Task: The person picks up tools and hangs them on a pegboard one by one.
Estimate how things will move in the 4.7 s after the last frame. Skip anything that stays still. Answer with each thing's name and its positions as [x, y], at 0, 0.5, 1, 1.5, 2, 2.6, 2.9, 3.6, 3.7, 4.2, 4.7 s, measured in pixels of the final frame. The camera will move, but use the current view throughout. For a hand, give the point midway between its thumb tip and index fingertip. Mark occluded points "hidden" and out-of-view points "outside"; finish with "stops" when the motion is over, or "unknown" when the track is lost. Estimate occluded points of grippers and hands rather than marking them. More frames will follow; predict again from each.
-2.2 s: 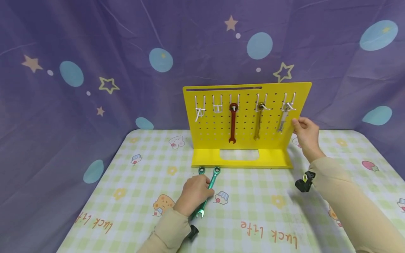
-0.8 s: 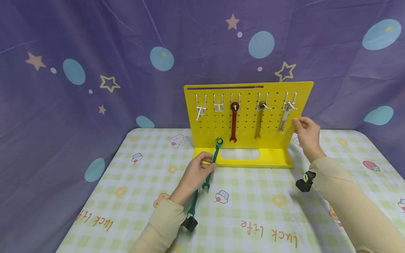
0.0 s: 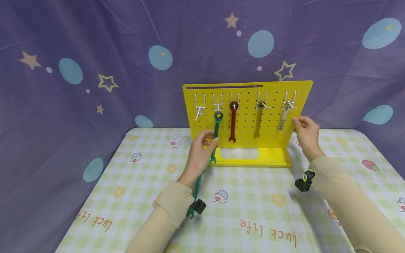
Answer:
shorter green wrench: [216, 138] [216, 132] [216, 127] [216, 127] [216, 126] [219, 122] stops
left hand: [213, 135] [214, 129] [214, 124] [213, 124] [212, 125] [204, 141] [201, 155] [194, 173] [194, 174] [195, 180] [192, 181]

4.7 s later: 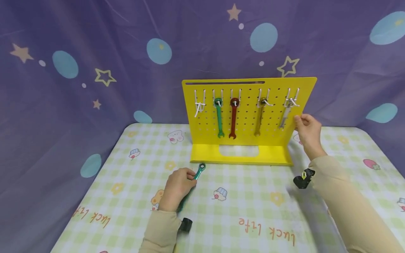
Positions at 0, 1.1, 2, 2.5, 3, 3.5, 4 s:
longer green wrench: [190, 186] [188, 186] [192, 171] [190, 163] [186, 152] [190, 140] [190, 135]
left hand: [191, 178] [191, 178] [194, 167] [190, 158] [185, 146] [188, 132] [188, 127]

